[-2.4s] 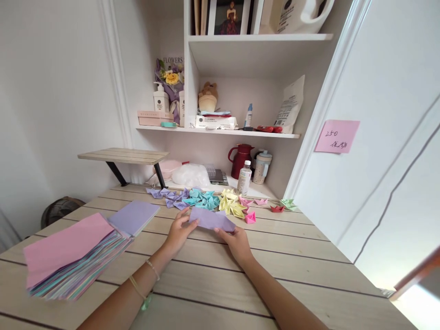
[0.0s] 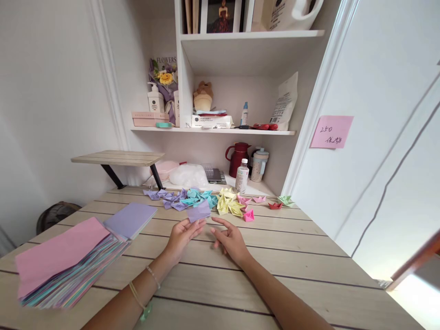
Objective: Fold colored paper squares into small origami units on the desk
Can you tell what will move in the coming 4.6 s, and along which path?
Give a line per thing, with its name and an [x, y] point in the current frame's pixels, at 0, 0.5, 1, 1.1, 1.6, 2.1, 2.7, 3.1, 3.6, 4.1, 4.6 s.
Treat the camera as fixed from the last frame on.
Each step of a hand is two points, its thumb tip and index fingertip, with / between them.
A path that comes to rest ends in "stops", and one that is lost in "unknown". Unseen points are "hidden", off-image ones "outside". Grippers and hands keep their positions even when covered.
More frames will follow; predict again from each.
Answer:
lavender origami paper: [199, 213] [205, 220] [208, 226] [209, 226] [210, 229] [210, 232] [214, 233] [212, 246] [209, 243] [210, 229] [209, 235]
left hand: [200, 224]/[201, 220] [204, 228]/[203, 222] [204, 227]/[203, 226] [203, 226]/[203, 228] [204, 228]/[205, 230] [205, 230]/[206, 231] [208, 233]/[210, 228] [208, 234]/[209, 227] [208, 235]/[206, 233] [203, 231]/[205, 224] [203, 233]/[202, 227]
right hand: [212, 231]/[211, 221] [215, 229]/[216, 231] [214, 232]/[214, 223] [215, 231]/[214, 224] [218, 232]/[212, 221] [217, 232]/[210, 228] [216, 235]/[216, 229] [214, 240]/[210, 234] [214, 234]/[214, 235] [218, 231]/[216, 227] [218, 228]/[217, 226]

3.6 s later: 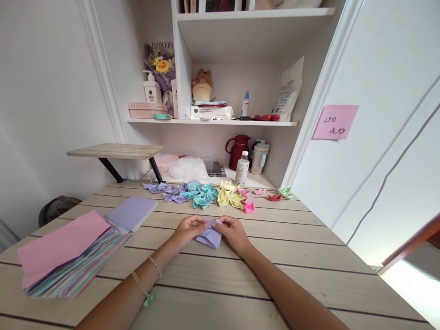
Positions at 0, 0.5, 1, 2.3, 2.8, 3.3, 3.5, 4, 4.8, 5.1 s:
lavender origami paper: [210, 235] [210, 221] [210, 227] [207, 223] [207, 222] [205, 224] [205, 222] [211, 222] [209, 226] [210, 226]
left hand: [209, 226]/[207, 225] [204, 223]/[205, 216] [204, 225]/[202, 219] [206, 227]/[210, 215] [204, 222]/[202, 212] [204, 224]/[207, 221] [203, 224]/[207, 220] [207, 224]/[210, 215] [206, 222]/[207, 222] [206, 223]/[205, 218]
right hand: [214, 226]/[215, 227] [218, 223]/[216, 218] [218, 220]/[217, 218] [217, 223]/[211, 223] [214, 229]/[210, 222] [210, 232]/[206, 218] [210, 231]/[207, 218] [217, 220]/[212, 214] [216, 221]/[212, 217] [215, 222]/[216, 219]

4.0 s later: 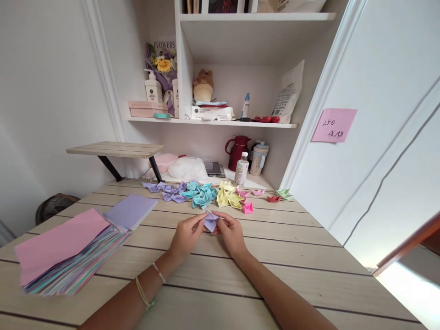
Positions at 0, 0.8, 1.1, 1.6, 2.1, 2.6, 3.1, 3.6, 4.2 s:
lavender origami paper: [210, 222] [208, 226] [209, 226] [204, 225] [205, 227] [204, 231] [204, 232] [207, 225] [206, 221]
left hand: [206, 224]/[209, 215] [205, 222]/[206, 222] [205, 223]/[205, 217] [204, 221]/[205, 218] [204, 226]/[200, 221] [205, 224]/[204, 220] [202, 223]/[199, 221] [207, 229]/[204, 221] [207, 228]/[206, 217]
right hand: [216, 220]/[211, 214] [215, 221]/[212, 217] [214, 222]/[215, 219] [209, 230]/[211, 222] [210, 234]/[207, 223] [210, 237]/[208, 226] [208, 236]/[205, 230] [213, 225]/[210, 223] [210, 232]/[208, 218]

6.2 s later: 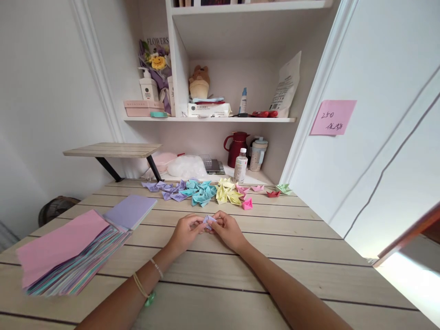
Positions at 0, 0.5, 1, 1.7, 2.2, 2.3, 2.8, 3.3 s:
right hand: [209, 222]/[211, 223] [211, 224]/[208, 224] [211, 229]/[207, 231] [210, 229]/[207, 232] [211, 227]/[211, 229] [210, 227]/[210, 230] [213, 221]/[211, 223] [213, 219]/[211, 218]

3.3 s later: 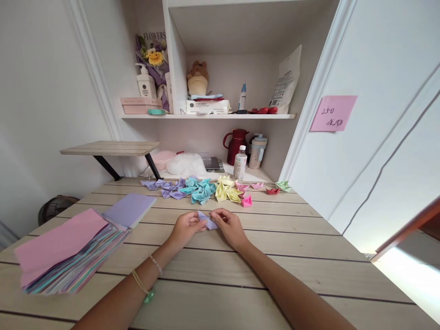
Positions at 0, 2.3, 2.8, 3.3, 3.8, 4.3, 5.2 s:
pink origami paper: [61, 241] [53, 247] [189, 222] [218, 231] [210, 205] [208, 207] [204, 207]
right hand: [212, 217]/[210, 216] [105, 237]/[103, 240] [212, 210]/[211, 209] unknown

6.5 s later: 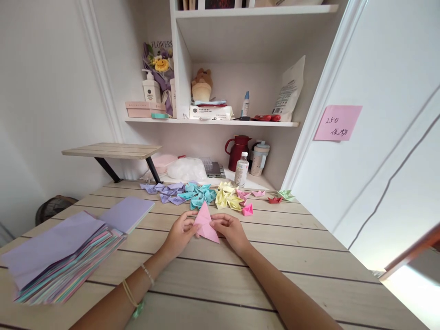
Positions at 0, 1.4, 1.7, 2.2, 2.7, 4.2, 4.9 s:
pink origami paper: [206, 225] [209, 241] [210, 244] [204, 230] [201, 226] [201, 223] [207, 228]
left hand: [202, 226]/[199, 215] [204, 226]/[204, 230] [206, 233]/[204, 232] [201, 225]/[198, 219] [197, 221]/[200, 220] [200, 224]/[203, 221] [203, 231]/[209, 219]
right hand: [213, 225]/[211, 219] [214, 236]/[207, 235] [211, 237]/[205, 231] [212, 226]/[212, 224] [210, 232]/[206, 223] [209, 228]/[204, 223] [211, 233]/[208, 224]

